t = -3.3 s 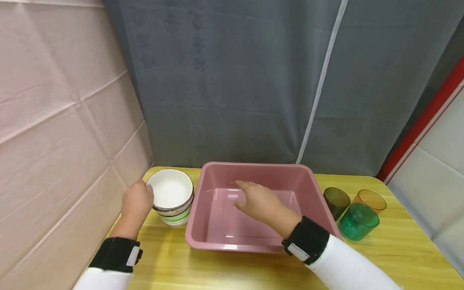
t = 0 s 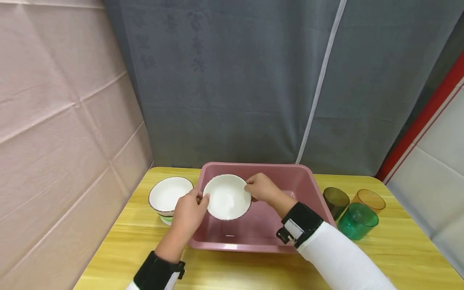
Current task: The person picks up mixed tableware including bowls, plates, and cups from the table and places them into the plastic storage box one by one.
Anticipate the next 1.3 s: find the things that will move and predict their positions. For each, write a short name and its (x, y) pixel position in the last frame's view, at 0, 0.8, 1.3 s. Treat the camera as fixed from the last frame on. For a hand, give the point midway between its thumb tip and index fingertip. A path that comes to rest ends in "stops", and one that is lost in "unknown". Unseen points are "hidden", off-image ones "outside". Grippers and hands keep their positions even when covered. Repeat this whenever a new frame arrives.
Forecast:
left hand: (205, 201) (206, 207) (210, 216)

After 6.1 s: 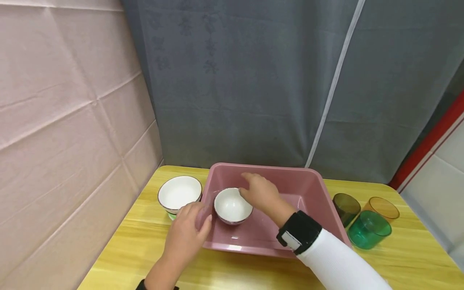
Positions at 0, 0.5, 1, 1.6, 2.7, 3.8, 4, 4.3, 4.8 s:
left hand: (206, 213) (184, 204) (167, 200) (157, 199) stops
right hand: (240, 182) (238, 190) (235, 198) (240, 204) (240, 217) (242, 220) (243, 220) stops

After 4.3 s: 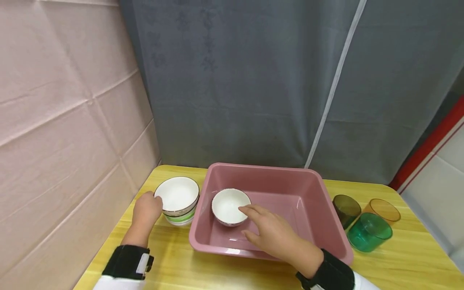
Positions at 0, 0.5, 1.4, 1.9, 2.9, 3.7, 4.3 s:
white ceramic bowl with brown rim: (177, 196) (177, 196) (175, 195) (176, 193) (202, 198) (224, 206) (232, 210)
left hand: (151, 200) (150, 199) (149, 199) (148, 194) (178, 192) (201, 198) (209, 202)
right hand: (241, 223) (243, 222) (246, 222) (247, 222) (246, 216) (250, 207) (251, 207)

